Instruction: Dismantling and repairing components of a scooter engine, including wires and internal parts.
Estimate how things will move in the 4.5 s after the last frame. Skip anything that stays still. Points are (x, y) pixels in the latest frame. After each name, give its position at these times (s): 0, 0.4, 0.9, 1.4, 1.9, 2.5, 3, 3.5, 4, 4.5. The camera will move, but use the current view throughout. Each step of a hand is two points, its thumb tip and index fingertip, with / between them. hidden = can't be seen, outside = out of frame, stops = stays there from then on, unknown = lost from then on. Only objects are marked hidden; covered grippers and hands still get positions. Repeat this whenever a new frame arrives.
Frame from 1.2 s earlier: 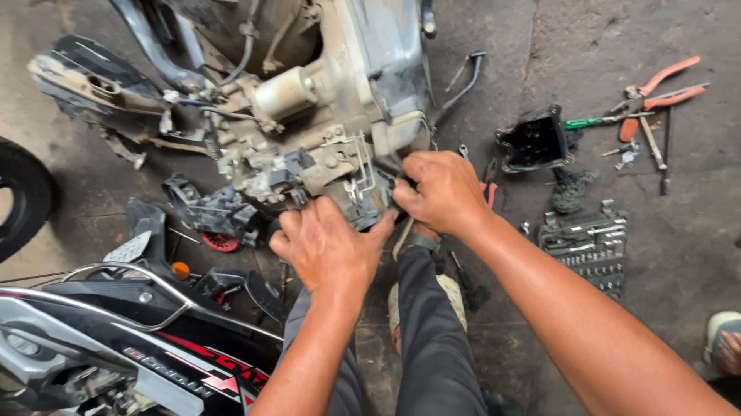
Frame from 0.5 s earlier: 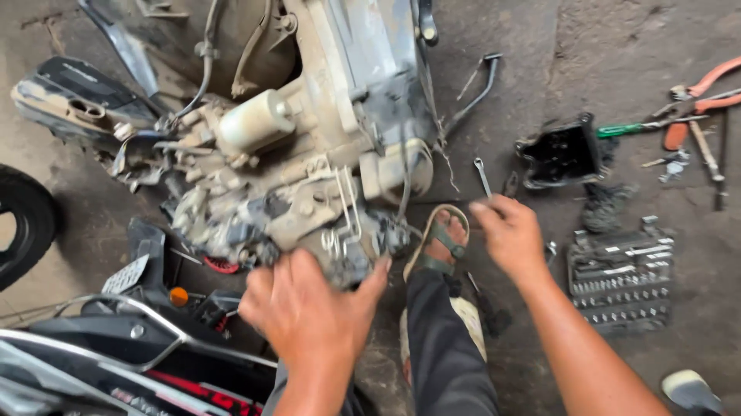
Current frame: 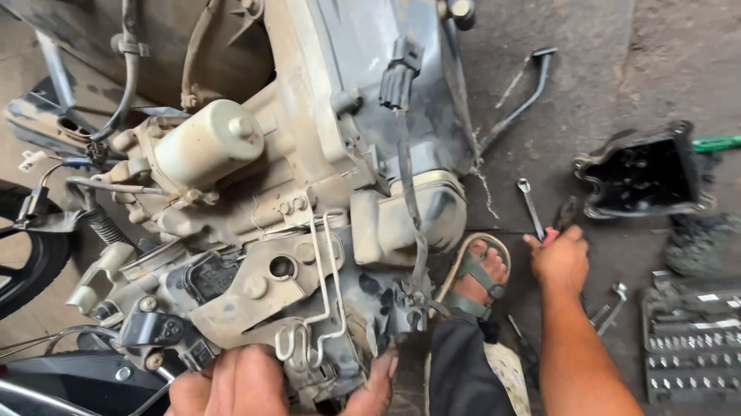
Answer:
red-handled combination pliers: (556, 231) (557, 284) (499, 276) (462, 277) (483, 270) (481, 275) (487, 266) (533, 319) (529, 261) (522, 251)
sensor cable with black connector: (408, 185) (408, 185) (408, 185) (408, 185) (431, 356) (397, 388) (441, 191) (483, 280) stops
left hand: (371, 353)/(291, 344) (360, 345)/(259, 363) (320, 372)/(232, 370) (321, 371)/(235, 372) (327, 376)/(241, 369) (327, 378)/(240, 363) (320, 376)/(234, 368) (312, 368)/(225, 375) (350, 373)/(249, 401) (330, 392)/(265, 392)
right hand: (523, 240)/(570, 235) (552, 276)/(544, 276) (521, 329)/(495, 245) (463, 310)/(428, 229) (482, 314)/(465, 258) (495, 326)/(458, 263) (495, 323)/(480, 271) (531, 359)/(522, 314) (512, 280)/(536, 262) (404, 316)/(420, 248)

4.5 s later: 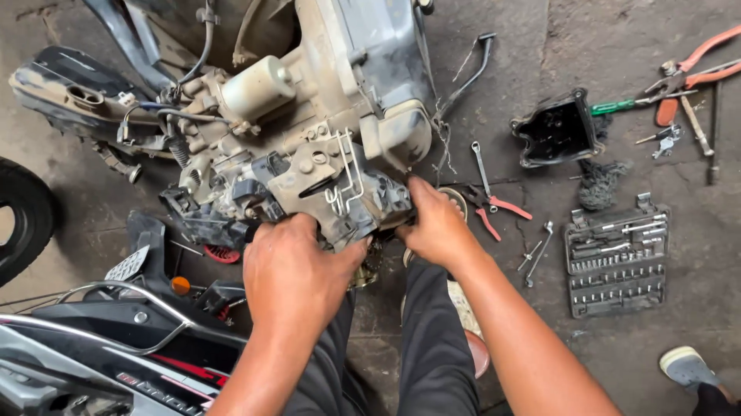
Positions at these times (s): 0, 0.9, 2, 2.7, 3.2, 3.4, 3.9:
red-handled combination pliers: (485, 205) (485, 205) (485, 205) (482, 220) (489, 289) (467, 308) (426, 274)
sensor cable with black connector: (443, 158) (443, 158) (443, 247) (450, 251) (458, 255) (437, 237) (437, 232)
left hand: (361, 247)/(316, 252) (364, 248)/(317, 244) (370, 309)/(345, 312) (383, 256)/(384, 242) (380, 248)/(378, 231) (372, 248)/(366, 234) (376, 249)/(362, 235)
right hand: (402, 232)/(411, 180) (397, 243)/(408, 196) (423, 246)/(430, 231) (480, 236)/(499, 225) (492, 285)/(475, 281) (458, 332)/(447, 303) (436, 302)/(419, 262)

